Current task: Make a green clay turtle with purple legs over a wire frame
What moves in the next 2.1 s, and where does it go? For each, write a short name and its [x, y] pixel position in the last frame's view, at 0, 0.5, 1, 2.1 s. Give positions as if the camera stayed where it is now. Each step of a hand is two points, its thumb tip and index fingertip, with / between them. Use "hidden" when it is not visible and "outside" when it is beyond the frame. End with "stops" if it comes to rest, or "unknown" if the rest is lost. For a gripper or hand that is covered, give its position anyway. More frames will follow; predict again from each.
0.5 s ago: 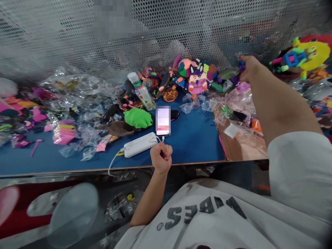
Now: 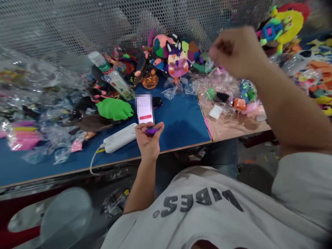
purple clay lump: [151, 131] [156, 137] [173, 95] hidden
left hand: [162, 132]/[148, 126] [155, 133]/[162, 134] [175, 98]/[175, 91] [183, 87]/[184, 90]
right hand: [218, 53]/[216, 52] [183, 145]/[178, 139] [183, 142]/[182, 135] [184, 142]/[183, 134]

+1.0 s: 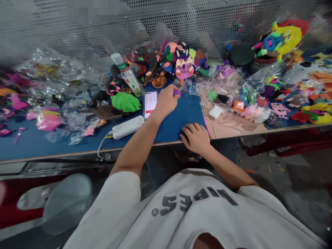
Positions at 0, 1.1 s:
left hand: [178, 96]/[179, 90] [187, 88]/[187, 92]

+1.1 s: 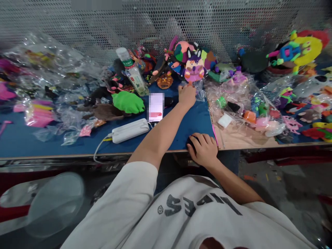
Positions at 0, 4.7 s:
right hand: [189, 145]/[189, 137] outside

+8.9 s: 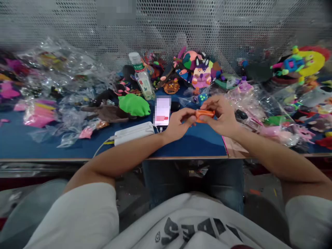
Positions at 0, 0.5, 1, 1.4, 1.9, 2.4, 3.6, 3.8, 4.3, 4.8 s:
orange clay in clear wrapper: [204, 114] [201, 111] [197, 110] [195, 112] [192, 118] [193, 117] stops
left hand: [199, 118]/[198, 117] [198, 122]/[194, 113] [192, 114]/[190, 108] [191, 115]/[190, 109] [201, 129]/[198, 114] [200, 130]/[198, 114] [200, 130]/[197, 112] [201, 131]/[197, 112] [201, 134]/[200, 112] [200, 129]/[194, 126]
right hand: [200, 118]/[205, 106] [201, 116]/[201, 107] [199, 113]/[202, 109] [200, 113]/[203, 113] [197, 117]/[198, 120] [198, 119]/[197, 120] [198, 117]/[200, 124] [197, 118]/[200, 124] [197, 124]/[201, 126] [196, 122]/[200, 126]

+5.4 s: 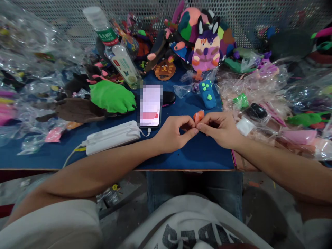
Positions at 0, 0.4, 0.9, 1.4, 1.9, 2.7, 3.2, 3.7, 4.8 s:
orange clay in clear wrapper: [199, 117] [198, 121] [195, 118] [197, 117] [194, 116] [198, 114] [196, 116] [196, 114] [198, 142]
left hand: [199, 132]/[195, 133] [192, 133]/[189, 136] [194, 133]/[189, 139] [193, 127]/[184, 134] [191, 133]/[188, 132] [189, 121]/[182, 129] [192, 124]/[188, 126] [195, 121]/[192, 119] [195, 134]/[190, 139]
right hand: [196, 126]/[201, 131] [198, 132]/[205, 137] [197, 132]/[205, 137] [195, 125]/[205, 134] [196, 129]/[201, 136] [201, 124]/[210, 132] [199, 125]/[201, 126] [198, 121]/[203, 124] [199, 137]/[203, 142]

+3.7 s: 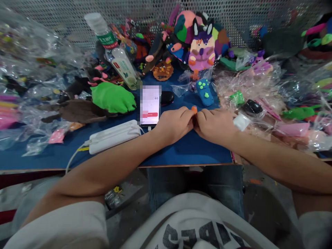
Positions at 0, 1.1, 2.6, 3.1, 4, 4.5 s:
orange clay in clear wrapper: [194, 111] [197, 137] [198, 136] [197, 142] [197, 152] [197, 114]
left hand: [193, 118]/[191, 117] [193, 130]/[189, 135] [193, 131]/[188, 138] [192, 138]/[192, 140] [200, 133]/[184, 143] [183, 109]/[182, 117]
right hand: [196, 118]/[201, 121] [198, 133]/[201, 137] [201, 131]/[209, 140] [200, 138]/[204, 142] [201, 139]/[211, 153] [210, 109]/[210, 121]

